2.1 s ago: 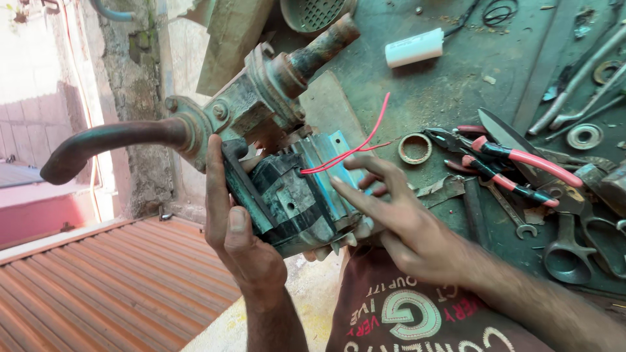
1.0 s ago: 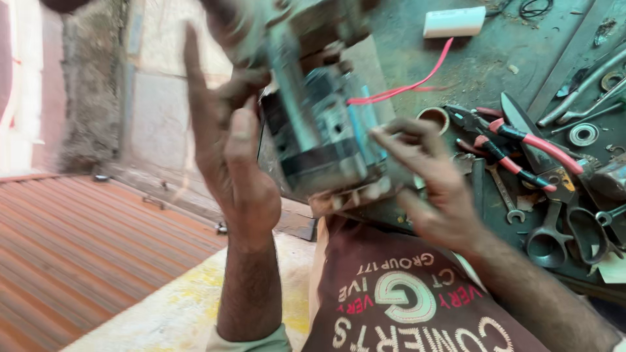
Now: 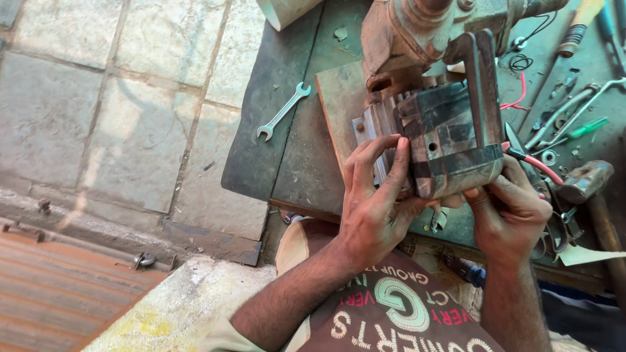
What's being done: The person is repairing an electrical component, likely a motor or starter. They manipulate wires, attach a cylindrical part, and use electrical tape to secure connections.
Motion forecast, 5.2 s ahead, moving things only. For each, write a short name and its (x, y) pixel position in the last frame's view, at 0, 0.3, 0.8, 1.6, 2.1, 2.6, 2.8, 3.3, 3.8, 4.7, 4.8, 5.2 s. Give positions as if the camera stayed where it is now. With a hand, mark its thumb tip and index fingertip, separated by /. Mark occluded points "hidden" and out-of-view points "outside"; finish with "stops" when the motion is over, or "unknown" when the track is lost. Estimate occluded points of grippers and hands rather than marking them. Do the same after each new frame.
black electrical tape roll: (462, 139) (462, 139) (462, 139) (462, 139) (462, 139) (462, 139) (462, 139) (515, 180) (546, 306) (540, 204) (544, 186) (541, 207)
left hand: (428, 204)/(405, 137) (425, 201)/(397, 126) (423, 206)/(393, 122) (427, 212)/(374, 116) (430, 230)/(388, 132) (328, 215)/(298, 159) (314, 219)/(288, 175) (374, 248)/(372, 216) (546, 311)/(545, 277) (419, 216)/(415, 222) (404, 191)/(406, 194) (396, 187)/(402, 190)
right hand: (464, 183)/(474, 164) (467, 181)/(476, 164) (473, 184)/(476, 171) (465, 190)/(469, 175) (462, 186)/(463, 167) (523, 113)/(535, 85) (486, 140)/(478, 124) (504, 205)/(503, 177) (498, 336)/(510, 292) (510, 238)/(539, 198) (544, 233)/(569, 191) (543, 245)/(520, 186)

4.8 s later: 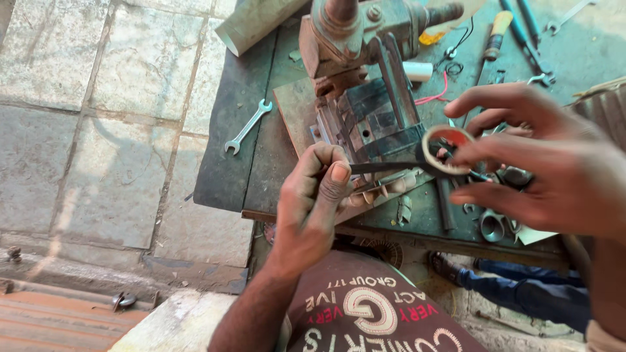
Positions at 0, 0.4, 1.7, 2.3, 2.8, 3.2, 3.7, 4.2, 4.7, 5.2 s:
black electrical tape roll: (446, 152) (447, 168) (449, 127) (448, 124) (448, 123) (452, 128) (467, 127) (462, 122) (442, 132) (423, 136)
left hand: (347, 171)/(351, 177) (341, 170)/(348, 173) (326, 159)/(331, 165) (345, 158)/(347, 162) (349, 157)/(352, 159) (351, 159)/(326, 162) (343, 200)/(344, 153) (347, 207)/(334, 153) (387, 209)/(367, 152) (393, 199)/(368, 155)
right hand: (460, 196)/(472, 160) (463, 207)/(439, 162) (455, 143)/(473, 116) (456, 135)/(472, 105) (454, 139)/(471, 109) (462, 143)/(478, 112) (469, 145)/(485, 113) (466, 143)/(474, 110) (458, 149)/(445, 119) (420, 155)/(413, 128)

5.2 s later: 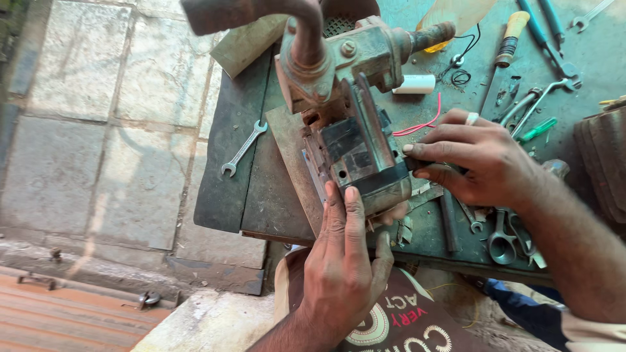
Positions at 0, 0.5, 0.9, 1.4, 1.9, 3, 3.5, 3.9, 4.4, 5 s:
black electrical tape roll: (419, 160) (419, 161) (420, 161) (392, 156) (379, 163) (369, 167) (379, 168) (381, 165) (383, 163) (378, 168)
left hand: (382, 232)/(348, 190) (382, 224)/(355, 177) (385, 221)/(345, 175) (378, 234)/(356, 165) (377, 257)/(360, 170) (348, 255)/(350, 186) (347, 256)/(352, 179) (342, 267)/(338, 186) (303, 258)/(272, 185) (335, 200)/(363, 172)
right hand: (420, 177)/(409, 149) (382, 223)/(378, 179) (385, 209)/(389, 169) (392, 169)/(413, 149) (401, 178)/(379, 165) (380, 179)/(384, 155) (398, 186)/(384, 165) (395, 182)/(384, 171) (394, 187)/(382, 167) (389, 189)/(378, 166)

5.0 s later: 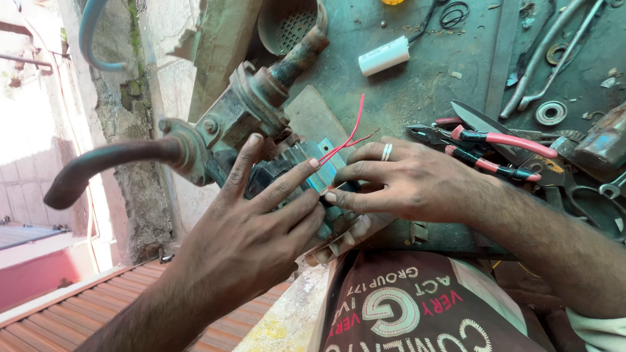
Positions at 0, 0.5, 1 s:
left hand: (289, 246)/(312, 209) (295, 254)/(308, 206) (306, 239)/(305, 208)
right hand: (363, 207)/(331, 195) (336, 212)/(319, 175) (338, 201)/(348, 182)

